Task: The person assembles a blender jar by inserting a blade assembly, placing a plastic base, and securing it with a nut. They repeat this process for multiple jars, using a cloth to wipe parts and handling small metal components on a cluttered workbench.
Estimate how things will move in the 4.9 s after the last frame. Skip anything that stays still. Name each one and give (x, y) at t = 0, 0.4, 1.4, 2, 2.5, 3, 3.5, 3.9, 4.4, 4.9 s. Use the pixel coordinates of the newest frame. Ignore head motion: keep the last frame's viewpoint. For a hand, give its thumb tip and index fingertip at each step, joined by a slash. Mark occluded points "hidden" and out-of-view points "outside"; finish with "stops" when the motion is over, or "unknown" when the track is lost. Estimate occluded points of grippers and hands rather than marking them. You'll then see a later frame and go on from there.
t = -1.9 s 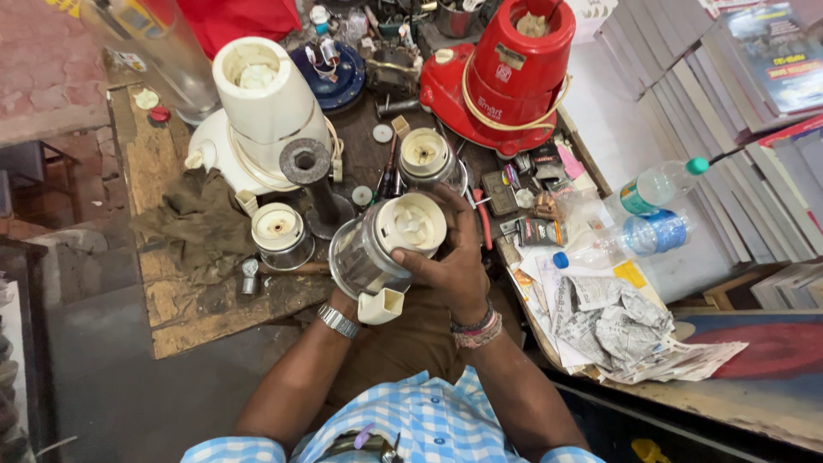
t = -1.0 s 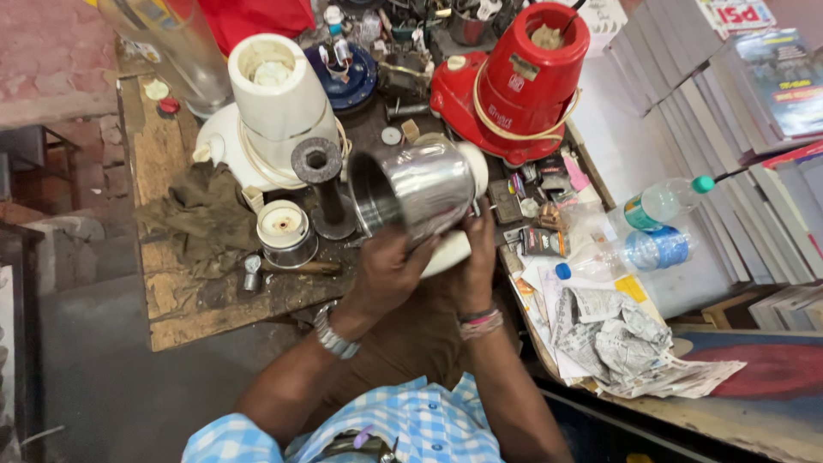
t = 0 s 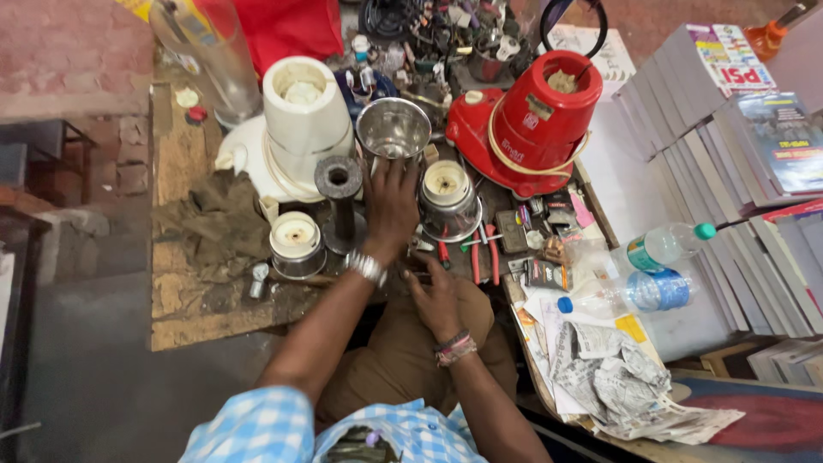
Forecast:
left hand: (409, 190)/(413, 162) (444, 296)/(454, 260) (415, 359)/(427, 337) (417, 358)/(426, 339) (404, 363)/(412, 341) (397, 342)/(404, 324) (405, 335)/(411, 314) (388, 314)/(390, 297) (387, 152)/(382, 130) (399, 171)/(379, 160)
right hand: (409, 275)/(417, 257) (448, 271)/(439, 244) unknown

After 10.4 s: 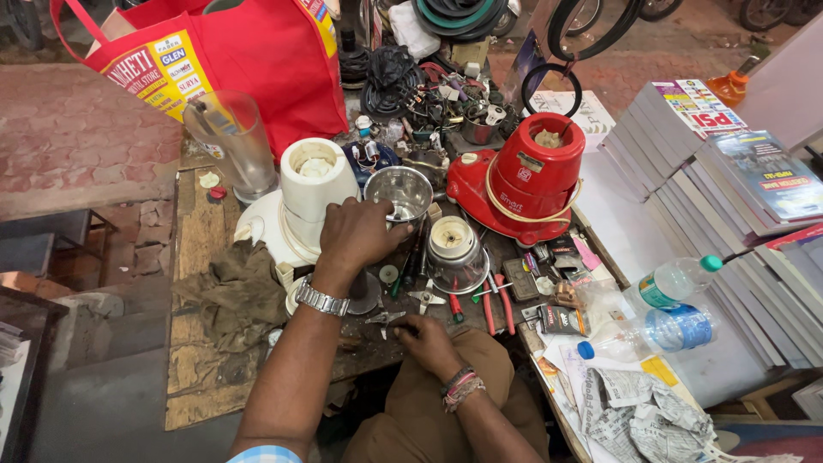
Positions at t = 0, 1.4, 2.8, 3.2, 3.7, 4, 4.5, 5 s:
steel blender jar with cream base and open shaft hole: (457, 253) (457, 253) (457, 253) (457, 253) (457, 253) (457, 253) (449, 248) (477, 244)
left hand: (408, 232)/(386, 219) (407, 232)/(387, 213) (377, 205)/(357, 173) (382, 205)/(352, 165) (393, 213)/(369, 174) (393, 216)/(368, 173) (390, 215)/(364, 173) (392, 218)/(369, 184)
right hand: (397, 332)/(396, 324) (395, 332)/(395, 324) (392, 336)/(392, 328) (393, 335)/(393, 327) (395, 339)/(395, 331) (401, 321)/(400, 302) (429, 257)/(462, 203) (457, 259)/(502, 205)

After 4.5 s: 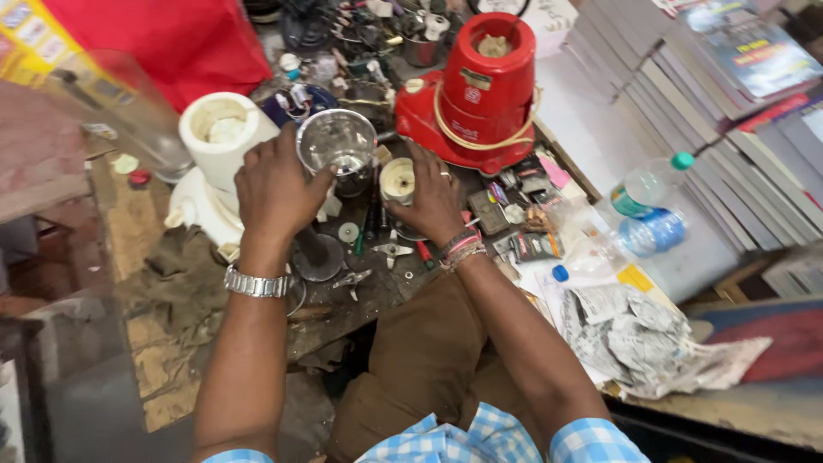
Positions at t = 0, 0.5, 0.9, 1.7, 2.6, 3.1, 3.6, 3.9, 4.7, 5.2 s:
steel blender jar with cream base and open shaft hole: (406, 193) (430, 187) (455, 211) (517, 144) (441, 192) (407, 192) (407, 192) (407, 192) (420, 181) (427, 232)
metal blade assembly with shaft: (352, 279) (352, 279) (352, 279) (352, 279) (352, 279) (352, 279) (362, 270) (350, 285) (347, 254) (403, 227)
left hand: (330, 171)/(289, 126) (334, 173)/(299, 139) (338, 174)/(306, 147) (343, 173)/(318, 152) (345, 176)/(319, 152) (347, 174)/(321, 145) (290, 281)/(280, 264) (352, 298)/(346, 265) (351, 267)/(349, 248) (399, 252)/(392, 222)
right hand: (388, 206)/(412, 141) (415, 205)/(451, 137) (478, 196)/(448, 184) (552, 154)/(521, 138) (443, 184)/(475, 165) (371, 281)/(369, 263) (372, 277)/(375, 269) (359, 286)/(358, 279) (413, 187)/(434, 147) (474, 185)/(442, 183)

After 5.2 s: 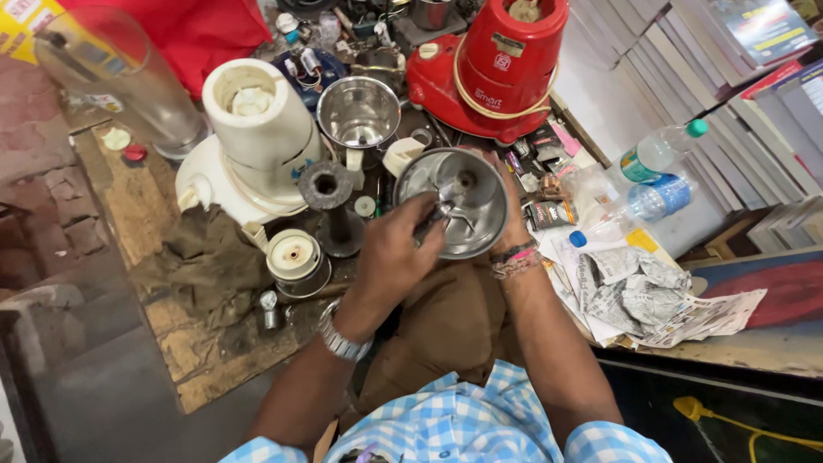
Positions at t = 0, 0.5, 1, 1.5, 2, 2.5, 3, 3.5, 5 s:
steel blender jar with cream base and open shaft hole: (450, 203) (426, 203) (424, 244) (445, 254) (442, 233) (460, 224) (458, 224) (429, 233) (442, 156)
metal blade assembly with shaft: (449, 201) hidden hidden hidden hidden (483, 207) (482, 210) hidden (399, 249)
left hand: (440, 225)/(431, 195) (440, 210)/(429, 196) (459, 247)/(458, 222) (477, 253)/(481, 224) (455, 238)/(457, 206) (454, 205)/(453, 193) (460, 215)/(460, 203) (462, 241)/(459, 224) (395, 260)/(387, 248)
right hand: (495, 155)/(462, 153) (476, 149)/(446, 158) (455, 250)/(482, 182) (435, 273)/(510, 183) (499, 189)/(461, 182) (465, 201)/(443, 190) (451, 209)/(448, 182) (458, 229)/(493, 162) (427, 157)/(454, 101)

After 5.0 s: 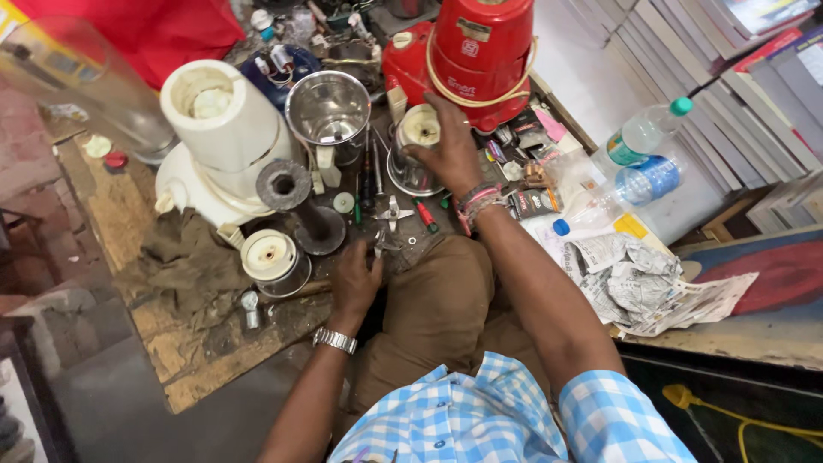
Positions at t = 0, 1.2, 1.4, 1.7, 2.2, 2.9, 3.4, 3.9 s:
clear plastic bottle with blue cap and label: (625, 190) (636, 189) (622, 197) (601, 208) stops
left hand: (380, 255)/(372, 243) (369, 253)/(358, 238) (372, 253)/(359, 237) (372, 258)/(355, 239) (385, 267)/(366, 237) (380, 263)/(368, 244) (381, 279)/(368, 254) (383, 290)/(371, 265)
right hand: (405, 150)/(427, 91) (567, 185)/(593, 168) (559, 205)/(583, 191) (554, 221)/(578, 200) (557, 279)/(562, 278) (538, 286)/(548, 280) (536, 305)/(548, 285) (529, 322)/(537, 300)

